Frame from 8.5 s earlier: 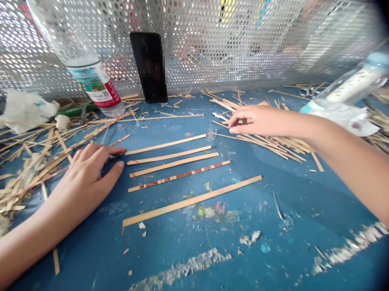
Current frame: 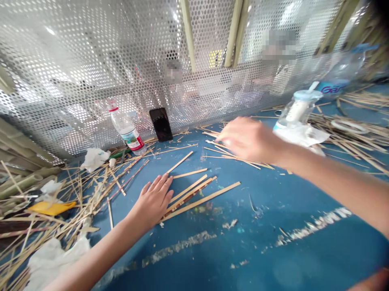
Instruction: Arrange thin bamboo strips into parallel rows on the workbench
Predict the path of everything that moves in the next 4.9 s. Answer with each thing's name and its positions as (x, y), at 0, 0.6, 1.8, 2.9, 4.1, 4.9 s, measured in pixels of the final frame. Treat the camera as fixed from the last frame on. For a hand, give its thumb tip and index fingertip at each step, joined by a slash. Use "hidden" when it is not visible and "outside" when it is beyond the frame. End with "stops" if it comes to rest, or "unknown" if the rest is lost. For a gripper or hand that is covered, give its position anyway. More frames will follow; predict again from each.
bundle of bamboo strips: hidden hidden (193, 204) (195, 211) (194, 218) (186, 190)
thin bamboo strip: (179, 163) (178, 173) hidden hidden hidden hidden
left hand: (170, 192)/(172, 178) (167, 188)/(166, 177) (189, 212)/(183, 211) (188, 216)/(188, 214) (184, 221)/(182, 226) (169, 195)/(171, 193)
right hand: (219, 144)/(213, 143) (191, 165)/(188, 166) (201, 206)/(203, 205) (203, 208)/(203, 210) (198, 222)/(203, 219) (203, 186)/(203, 186)

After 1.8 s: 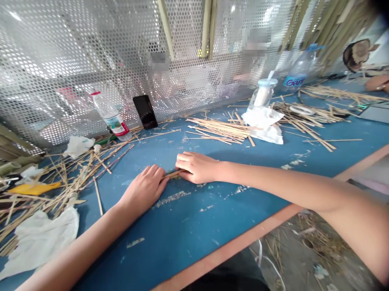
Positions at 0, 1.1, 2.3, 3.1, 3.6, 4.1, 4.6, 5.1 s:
bundle of bamboo strips: (173, 175) (175, 179) (173, 184) (168, 165) (168, 163) (164, 158) (169, 160) (171, 161)
left hand: (169, 180)/(164, 182) (168, 183)/(169, 183) (165, 187)/(163, 192) (151, 169)/(154, 170) (150, 167)/(150, 170) (149, 166)/(144, 158) (149, 167)/(145, 156) (155, 170)/(148, 155)
right hand: (179, 174)/(181, 174) (182, 176)/(181, 178) (176, 185)/(181, 185) (182, 160)/(183, 161) (182, 159)/(182, 160) stops

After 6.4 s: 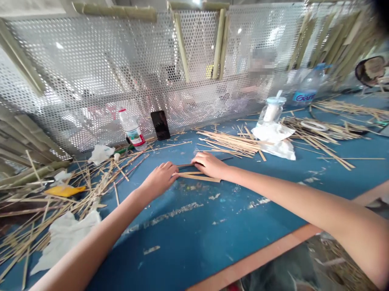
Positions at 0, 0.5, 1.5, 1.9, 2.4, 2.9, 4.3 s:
bundle of bamboo strips: (193, 174) (186, 168) (187, 168) (186, 167) (186, 166) (186, 164) (189, 159)
left hand: (180, 175)/(179, 175) (176, 173)/(174, 174) (170, 164)/(173, 167) (174, 165)/(172, 169) (174, 165)/(173, 166) (174, 164)/(174, 163) (131, 145)/(132, 137)

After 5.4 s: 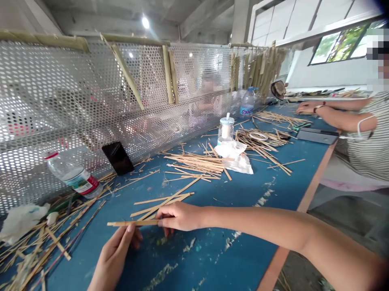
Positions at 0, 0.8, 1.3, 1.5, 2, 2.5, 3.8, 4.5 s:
bundle of bamboo strips: (148, 222) (147, 221) (171, 167) (172, 170) (169, 177) (159, 188) (153, 220) (161, 188)
left hand: (137, 225)/(140, 238) (130, 225)/(134, 231) (142, 225)/(143, 220) (138, 218)/(137, 220) (142, 222)/(143, 219) (129, 207)/(133, 208) (138, 223)/(136, 217) (135, 215)/(135, 216)
right hand: (158, 226)/(156, 228) (154, 229)/(158, 229) (174, 173)/(171, 175) (176, 175)/(171, 176) (172, 182)/(169, 182) (167, 194)/(160, 195) (157, 227)/(164, 233) (169, 195)/(177, 200)

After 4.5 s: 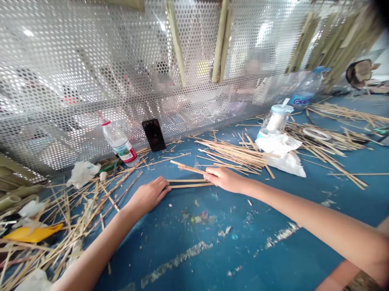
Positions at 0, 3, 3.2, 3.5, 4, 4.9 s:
bundle of bamboo strips: (196, 170) (188, 197) stops
right hand: (204, 177)/(210, 184) (200, 199)/(203, 201) stops

